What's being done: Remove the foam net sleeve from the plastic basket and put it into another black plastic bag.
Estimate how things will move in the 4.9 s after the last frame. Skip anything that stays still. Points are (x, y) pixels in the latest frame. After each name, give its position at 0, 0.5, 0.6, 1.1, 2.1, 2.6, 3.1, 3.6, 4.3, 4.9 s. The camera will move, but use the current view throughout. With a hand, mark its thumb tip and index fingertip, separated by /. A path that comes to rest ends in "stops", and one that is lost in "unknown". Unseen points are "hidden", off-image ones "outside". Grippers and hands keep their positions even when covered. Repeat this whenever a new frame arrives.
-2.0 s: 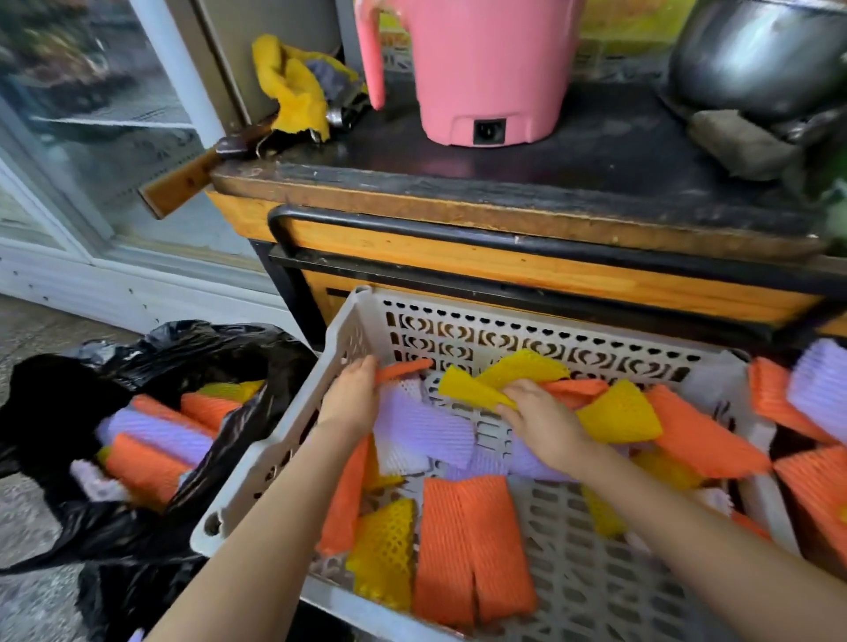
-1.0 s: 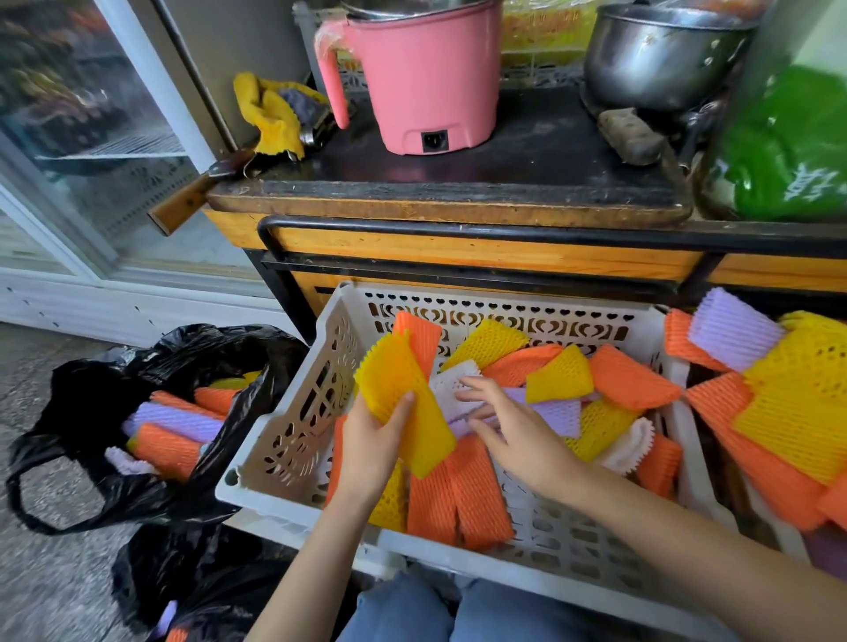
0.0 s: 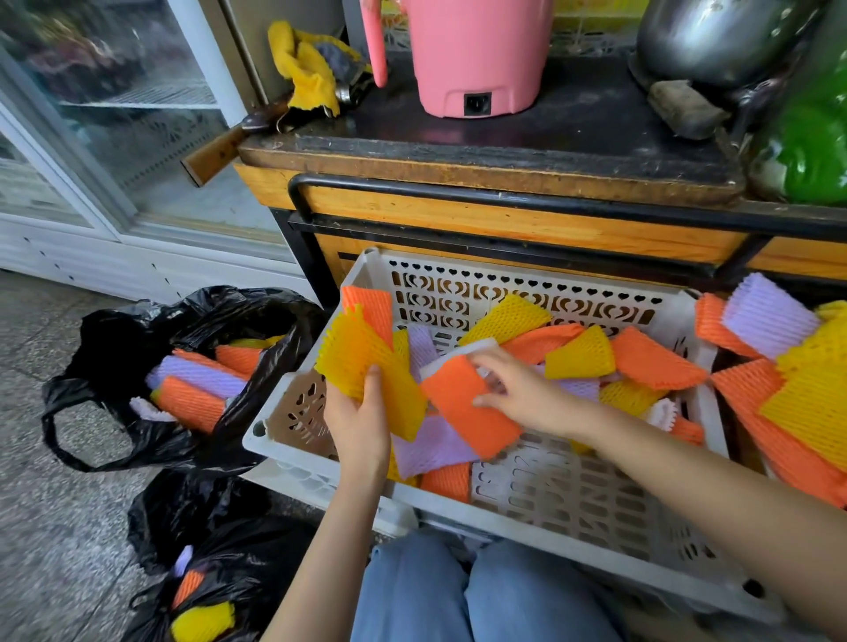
black plastic bag: (185, 377) (185, 377) (185, 377) (185, 377) (185, 377) (231, 399) (172, 417) (178, 381) (211, 378) (190, 379)
long orange foam net sleeve: (368, 312) (369, 310) (373, 310) (361, 312) outside outside (118, 270) (240, 289) (235, 313) (235, 313)
yellow foam net sleeve: (371, 371) (373, 372) (375, 370) (359, 355) outside outside (106, 312) (230, 309) (260, 317) (242, 312)
orange foam net sleeve: (470, 406) (465, 454) (472, 457) (484, 373) (87, 388) (41, 381) (167, 337) (249, 337) (279, 334) (237, 347)
left hand: (367, 364)/(359, 351) (369, 364)/(358, 349) (371, 365)/(358, 347) (375, 366)/(367, 356) (93, 389)/(57, 382) (39, 381)/(14, 379) (167, 344)/(119, 324) (241, 339)/(202, 313) (262, 327)/(264, 315) (395, 326)/(396, 307)
right hand: (469, 397)/(455, 374) (462, 450)/(467, 420) (471, 457)/(474, 424) (483, 366)/(501, 298) (209, 355)/(194, 337) (233, 368)/(235, 366) (202, 227)/(203, 236) (222, 201)/(219, 211) (278, 206)/(285, 210) (460, 331)/(450, 316)

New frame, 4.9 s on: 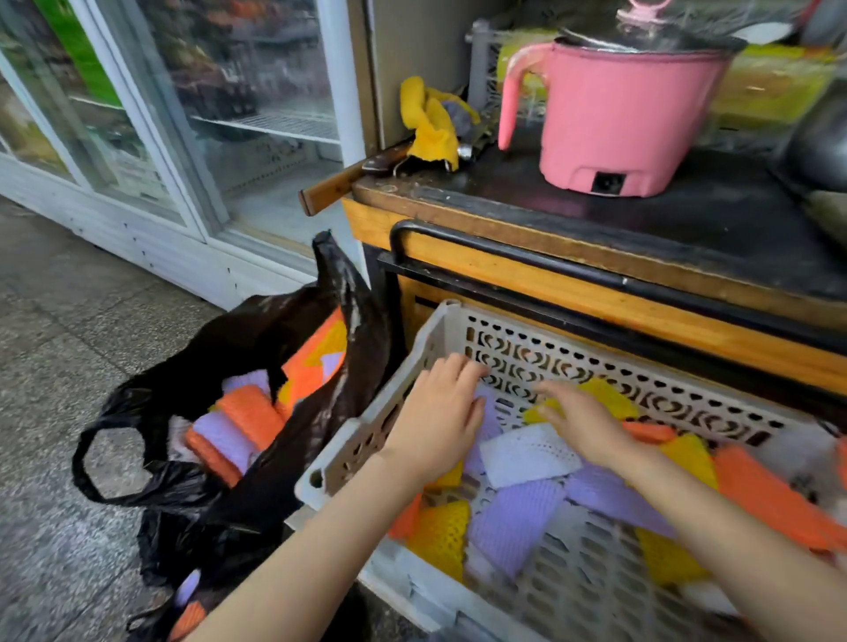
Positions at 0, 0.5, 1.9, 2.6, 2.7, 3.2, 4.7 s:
white foam net sleeve: (529, 454) (529, 463) (434, 422) (429, 424) (426, 426) (424, 397) (412, 395)
yellow foam net sleeve: (447, 474) (454, 426) (409, 389) (398, 392) (395, 393) (407, 388) (397, 385)
purple foam net sleeve: (515, 526) (515, 526) (508, 513) (486, 420) (492, 402) (459, 418) (457, 412)
yellow foam net sleeve: (589, 400) (589, 400) (589, 400) (589, 400) (589, 400) (589, 400) (568, 426)
left hand: (478, 395)/(480, 374) (474, 452)/(454, 410) (438, 426)/(427, 403) (431, 425)/(416, 404) (428, 425)/(410, 407) (461, 414)/(441, 403) (457, 420)/(417, 398)
right hand: (537, 410)/(526, 389) (537, 456)/(535, 430) (516, 501)/(512, 472) (485, 427)/(503, 421) (494, 413)/(505, 405) (467, 424)/(472, 396) (570, 421)/(585, 398)

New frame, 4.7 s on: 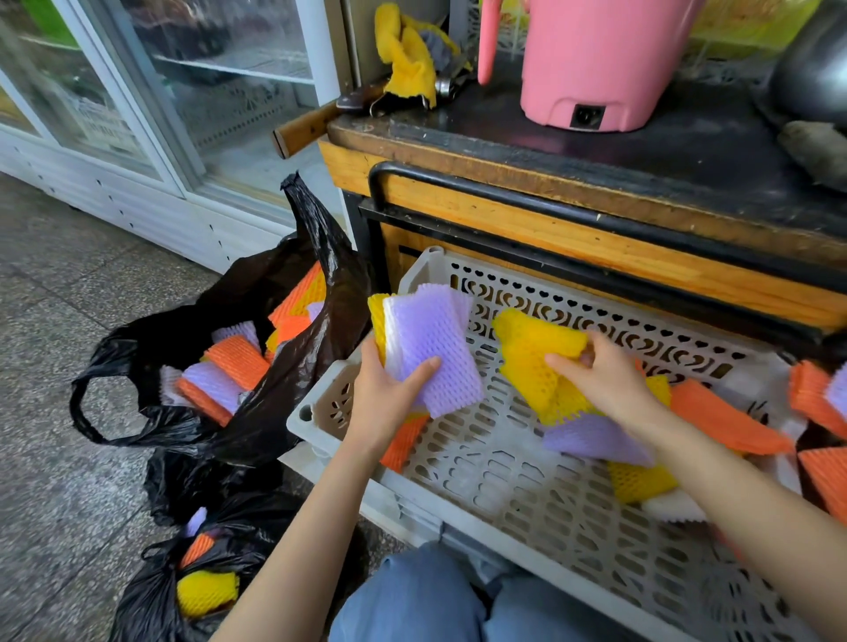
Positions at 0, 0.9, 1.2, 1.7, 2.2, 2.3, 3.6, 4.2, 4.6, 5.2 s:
black plastic bag: (238, 351) (238, 351) (296, 364) (301, 372) (277, 348) (272, 353) (242, 349) stops
white foam net sleeve: (393, 334) (211, 293) (114, 236) (293, 315) hidden hidden (273, 308) stops
yellow foam net sleeve: (377, 324) (196, 283) (94, 231) (289, 299) (310, 276) (292, 283) (263, 297) stops
purple foam net sleeve: (437, 349) (238, 286) (144, 226) (318, 302) (328, 293) (318, 294) (292, 298) stops
yellow foam net sleeve: (543, 360) (232, 353) (144, 275) (295, 326) (301, 332) (301, 329) (308, 316) stops
orange foam net sleeve: (404, 441) (404, 441) (404, 441) (404, 441) (404, 441) (404, 441) (395, 433) (484, 410) (501, 374) (471, 353)
purple foam net sleeve: (596, 439) (596, 439) (596, 439) (596, 439) (596, 439) (596, 439) (579, 428) (549, 405) (544, 404) (512, 385)
short yellow foam net sleeve: (656, 392) (656, 392) (656, 392) (656, 392) (656, 392) (656, 392) (656, 392) (656, 392) (656, 392) (579, 425)
left hand: (436, 355)/(399, 338) (290, 332)/(222, 299) (213, 275)/(131, 249) (305, 354)/(288, 329) (312, 336)/(297, 275) (308, 334)/(276, 282) (425, 399)/(436, 383) (502, 351)/(494, 360) (546, 399)/(528, 381) (505, 375)/(488, 361)
right hand: (544, 354)/(559, 333) (316, 338)/(319, 293) (277, 231)/(318, 182) (345, 197)/(355, 224) (325, 175)/(331, 189) (328, 173)/(334, 186) (571, 441)/(568, 393) (543, 377)/(549, 362) (547, 377)/(558, 366) (588, 403)/(592, 389)

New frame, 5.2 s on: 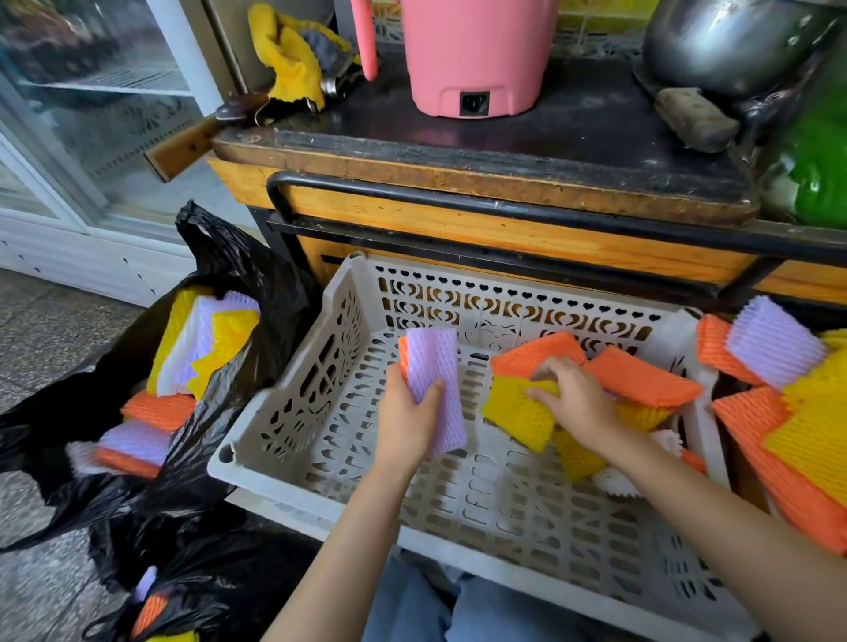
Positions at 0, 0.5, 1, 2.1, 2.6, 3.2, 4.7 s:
black plastic bag: (159, 390) (159, 390) (159, 390) (159, 390) (167, 418) (146, 416) (279, 357)
orange foam net sleeve: (402, 357) (434, 357) (436, 357) (31, 337) (172, 373) (161, 353) hidden
purple foam net sleeve: (435, 388) (453, 398) (444, 398) outside (102, 410) (80, 389) hidden
short yellow foam net sleeve: (520, 410) (486, 382) (490, 383) (125, 327) (221, 359) (220, 342) hidden
orange foam net sleeve: (642, 377) (642, 377) (613, 378) (106, 333) (192, 404) (187, 392) hidden
orange foam net sleeve: (537, 355) (537, 355) (537, 355) (537, 355) (537, 355) (537, 355) (510, 329)
yellow foam net sleeve: (589, 447) (589, 447) (589, 447) (589, 447) (589, 447) (589, 447) (580, 386)
left hand: (437, 375)/(419, 364) (477, 380)/(462, 367) (484, 386)/(454, 363) (148, 338)/(73, 331) (190, 412)/(160, 366) (176, 365)/(159, 342) (517, 337)/(518, 326)
right hand: (526, 388)/(529, 373) (496, 387)/(510, 377) (623, 391)/(621, 368) (218, 286)/(227, 214) (214, 217)/(231, 220) (257, 265)/(261, 226) (605, 370)/(607, 377)

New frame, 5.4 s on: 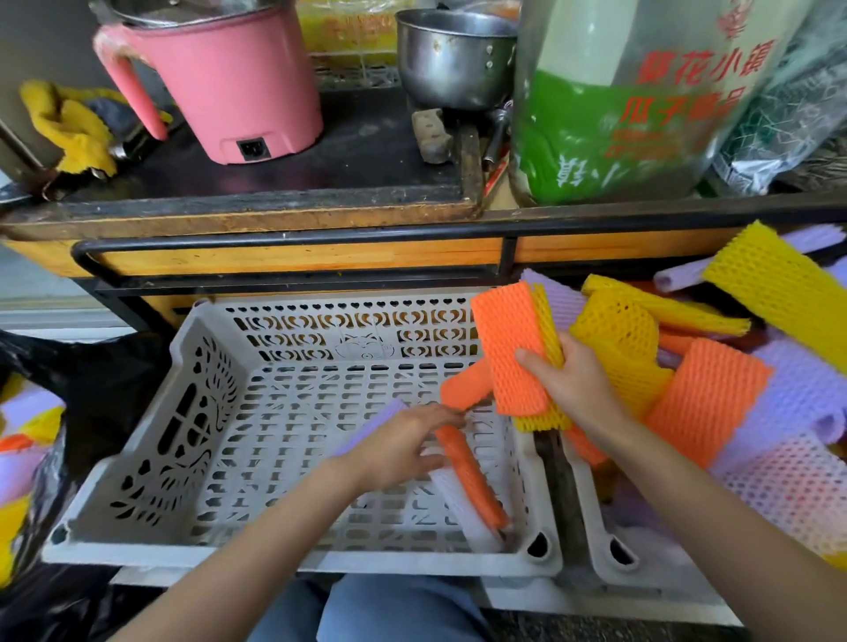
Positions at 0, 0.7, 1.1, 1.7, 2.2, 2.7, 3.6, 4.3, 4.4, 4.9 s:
orange foam net sleeve: (510, 348) (512, 363) (444, 368) (444, 421) (495, 385) (499, 380) (369, 418) outside outside hidden
yellow foam net sleeve: (547, 357) (547, 373) (469, 387) (482, 421) (524, 405) (532, 404) (432, 373) outside outside (391, 351)
white foam net sleeve: (463, 506) (422, 399) (389, 351) (445, 356) (510, 320) (521, 316) (391, 338) outside outside (346, 382)
purple foam net sleeve: (375, 426) (375, 426) (375, 426) (375, 426) (385, 423) (451, 397) (260, 395) outside outside outside
orange foam net sleeve: (466, 385) (466, 385) (466, 385) (466, 385) (466, 385) (474, 397) (190, 328) outside outside outside
left hand: (455, 454)/(469, 410) (384, 389)/(382, 388) (381, 380)/(377, 375) (378, 399)/(378, 381) (382, 417)/(379, 407) (468, 393)/(462, 371) (289, 380)/(276, 365) outside outside (38, 483)/(20, 432)
right hand: (515, 346)/(518, 334) (514, 363)/(521, 346) (445, 354)/(452, 354) (435, 378)/(455, 347) (487, 343)/(513, 313) (499, 336)/(528, 307) (362, 370)/(395, 326) outside (16, 427)/outside (59, 367)/(61, 336)

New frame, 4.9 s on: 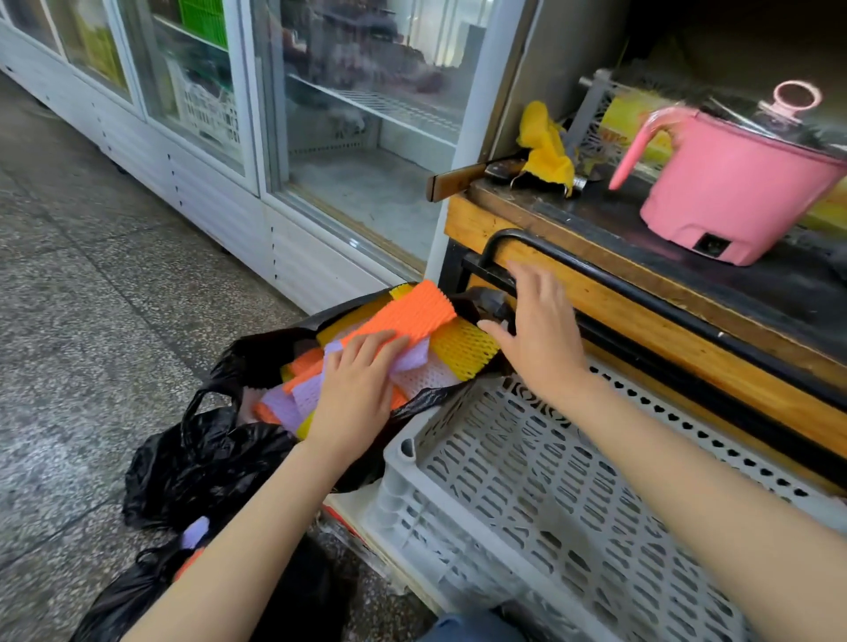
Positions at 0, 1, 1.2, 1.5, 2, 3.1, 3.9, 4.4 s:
black plastic bag: (351, 384) outside outside outside (836, 613) (719, 545) stops
purple foam net sleeve: (397, 357) (809, 245) (843, 410) (836, 527) stops
orange foam net sleeve: (400, 322) outside outside outside stops
left hand: (383, 384)/(403, 339) (758, 249)/(670, 234) (769, 386)/(723, 366) (736, 448)/(720, 414) (577, 359)/(585, 386) outside outside outside
right hand: (482, 317)/(494, 295) outside outside outside outside outside outside outside

